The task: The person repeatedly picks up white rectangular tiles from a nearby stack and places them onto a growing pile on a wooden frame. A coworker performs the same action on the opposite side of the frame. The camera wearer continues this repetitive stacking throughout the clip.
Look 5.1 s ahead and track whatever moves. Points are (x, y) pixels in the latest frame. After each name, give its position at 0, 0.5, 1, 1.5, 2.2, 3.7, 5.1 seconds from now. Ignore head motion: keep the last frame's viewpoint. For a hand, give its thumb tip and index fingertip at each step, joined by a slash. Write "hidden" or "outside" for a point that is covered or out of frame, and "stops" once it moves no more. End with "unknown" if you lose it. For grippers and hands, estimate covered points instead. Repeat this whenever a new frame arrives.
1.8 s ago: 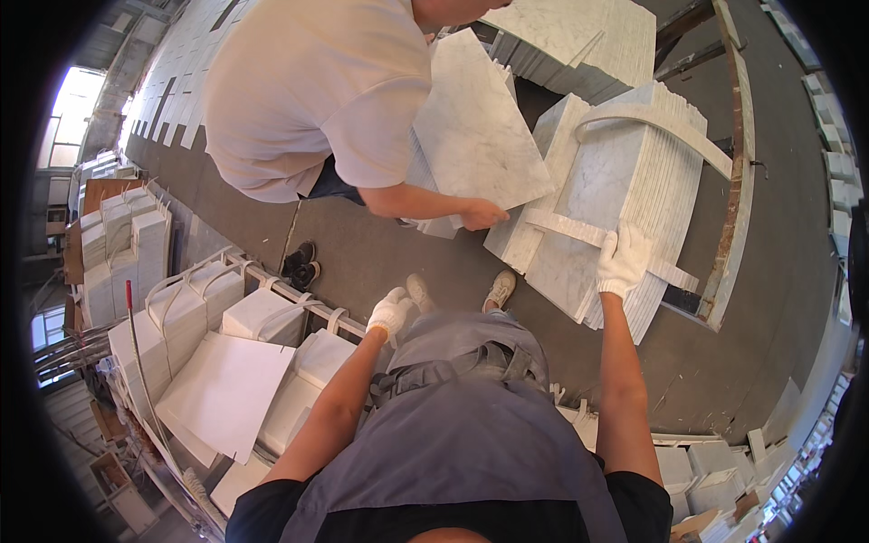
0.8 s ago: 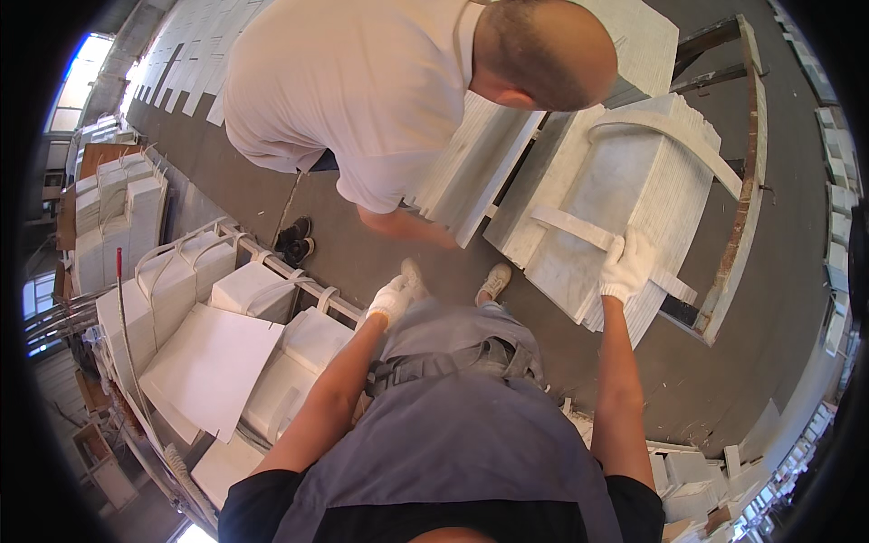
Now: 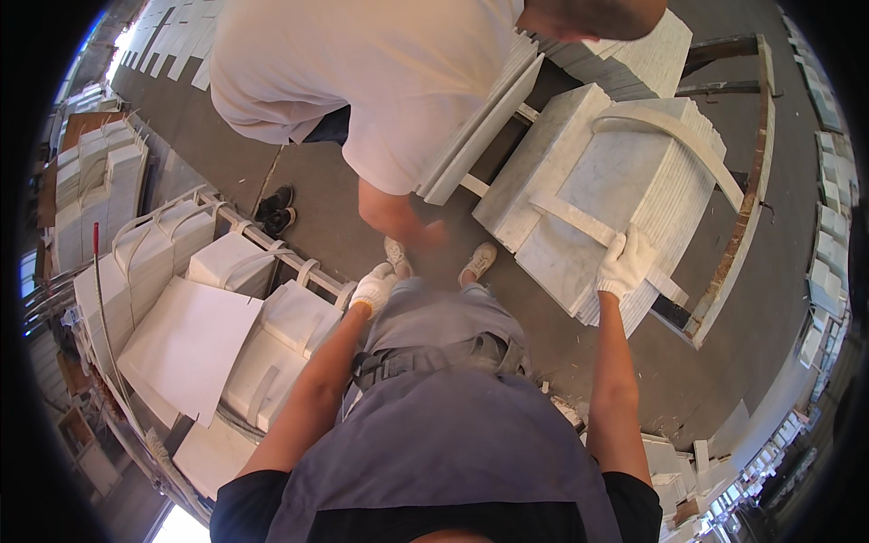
left hand: (400, 278)/(391, 268) (404, 263)/(396, 251) (421, 264)/(415, 260) (420, 255)/(409, 262) (394, 283)/(389, 275) (388, 284)/(384, 276) (387, 285)/(380, 275)
right hand: (619, 236)/(631, 225) (622, 236)/(630, 237) (632, 249)/(640, 245) (619, 239)/(631, 227) (620, 244)/(633, 234) stops

